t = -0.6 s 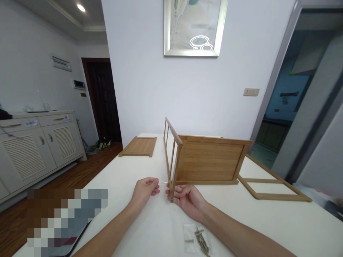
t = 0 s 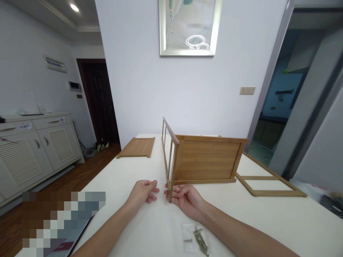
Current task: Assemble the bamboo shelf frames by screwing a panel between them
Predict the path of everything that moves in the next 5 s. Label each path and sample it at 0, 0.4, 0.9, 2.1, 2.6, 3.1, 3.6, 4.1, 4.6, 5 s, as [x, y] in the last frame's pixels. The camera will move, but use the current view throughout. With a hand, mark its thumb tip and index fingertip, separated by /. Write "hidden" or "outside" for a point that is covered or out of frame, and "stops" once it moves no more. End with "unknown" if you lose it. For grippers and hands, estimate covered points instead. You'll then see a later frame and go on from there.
left hand: [160, 179]/[157, 187] [159, 180]/[157, 182] [157, 181]/[157, 183] [159, 178]/[158, 187] [160, 179]/[158, 186] [159, 186]/[158, 186] [159, 184]/[158, 181] [160, 180]/[157, 186] [159, 181]/[158, 183] [159, 181]/[157, 178]

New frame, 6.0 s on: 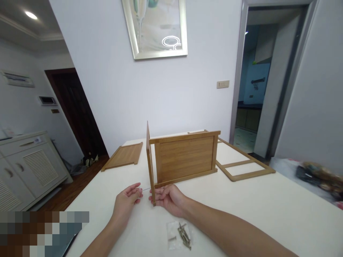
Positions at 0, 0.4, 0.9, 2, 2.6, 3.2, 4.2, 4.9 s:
left hand: [143, 188]/[140, 184] [144, 188]/[141, 185] [145, 188]/[141, 189] [142, 183]/[141, 193] stops

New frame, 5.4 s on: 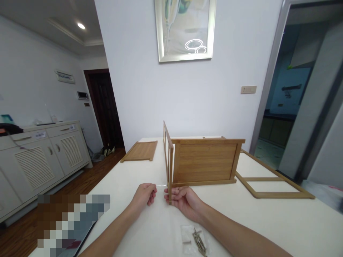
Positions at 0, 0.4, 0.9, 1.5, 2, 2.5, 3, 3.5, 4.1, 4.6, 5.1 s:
small metal screwdriver: [159, 186] [160, 186] [161, 186] [160, 185] [160, 186] [160, 187] [160, 187] [161, 186] [159, 186] [171, 198] [164, 190]
bamboo ladder-style side frame: [168, 158] [168, 158] [168, 158] [168, 157] [168, 157] [167, 158] [168, 159] [168, 159] [167, 159] [166, 157] [159, 157]
solid bamboo shelf panel: [205, 162] [205, 162] [205, 162] [205, 162] [205, 162] [205, 162] [205, 162] [205, 162] [205, 162] [201, 163] [193, 163]
left hand: [156, 186]/[156, 191] [157, 186]/[157, 192] [158, 185]/[157, 192] [158, 183]/[156, 191] [157, 185]/[157, 191] [157, 188]/[161, 190] [156, 189]/[161, 191] [155, 189]/[161, 189] [158, 186]/[161, 189] [170, 195]/[176, 198] [163, 190]/[166, 195]
right hand: [177, 200]/[170, 191] [176, 200]/[169, 191] [176, 199]/[168, 190] [176, 199]/[168, 189] [176, 199]/[168, 189] [174, 198]/[174, 193] [173, 198]/[174, 194] [174, 199]/[174, 194] [173, 191]/[167, 189] [171, 195]/[169, 190] [197, 185]/[195, 185]

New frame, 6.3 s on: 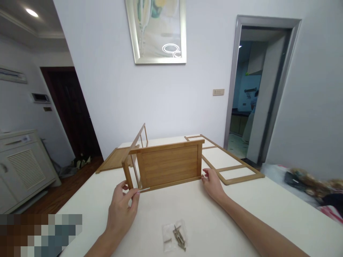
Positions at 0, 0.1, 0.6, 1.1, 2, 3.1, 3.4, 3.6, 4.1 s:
small metal screwdriver: [140, 191] [139, 189] [156, 206] [155, 204] [128, 189] [122, 158] [124, 159] [125, 158] [122, 157]
bamboo ladder-style side frame: [135, 158] [135, 159] [135, 163] [135, 163] [132, 167] [132, 171] stops
left hand: [137, 192]/[139, 191] [135, 191]/[137, 189] [150, 205]/[155, 205] [149, 204]/[154, 205] [129, 185]/[136, 186] [117, 158]/[114, 165] [120, 160]/[117, 166] [121, 160]/[117, 166] [120, 156]/[118, 164]
right hand: [203, 176]/[202, 171] [204, 175]/[203, 171] [203, 179]/[200, 180] [201, 183]/[196, 184] [159, 162]/[154, 159] [140, 154]/[135, 154] stops

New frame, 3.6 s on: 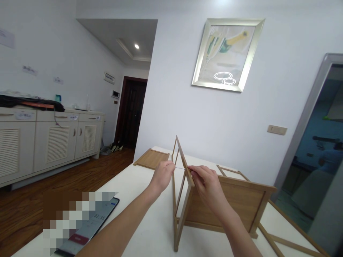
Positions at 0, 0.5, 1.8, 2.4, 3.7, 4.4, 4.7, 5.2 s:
left hand: [173, 168]/[170, 173] [176, 164]/[173, 172] [179, 164]/[176, 171] [176, 166]/[175, 175] [173, 168]/[177, 171] stops

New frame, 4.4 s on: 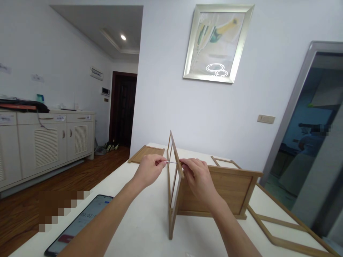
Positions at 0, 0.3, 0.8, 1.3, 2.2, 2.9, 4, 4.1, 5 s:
small metal screwdriver: [168, 162] [169, 162] [168, 162] [167, 162] [161, 202] [161, 204] [162, 204] stops
bamboo ladder-style side frame: [174, 179] [174, 180] [173, 180] [172, 178] [174, 174] [177, 172] stops
solid bamboo shelf panel: [215, 191] [215, 192] [214, 192] [214, 192] [218, 190] [219, 185] stops
left hand: [165, 162]/[169, 164] [166, 162]/[169, 164] [166, 161]/[169, 164] [163, 161]/[165, 166] [156, 202]/[157, 203] [157, 205]/[159, 207] [157, 203]/[160, 206] stops
right hand: [186, 165]/[179, 162] [186, 164]/[179, 162] [185, 164]/[179, 162] [184, 167]/[178, 161] [180, 218]/[172, 213] [176, 212]/[172, 209] [177, 214]/[172, 208] [178, 215]/[173, 208] [179, 218]/[174, 207]

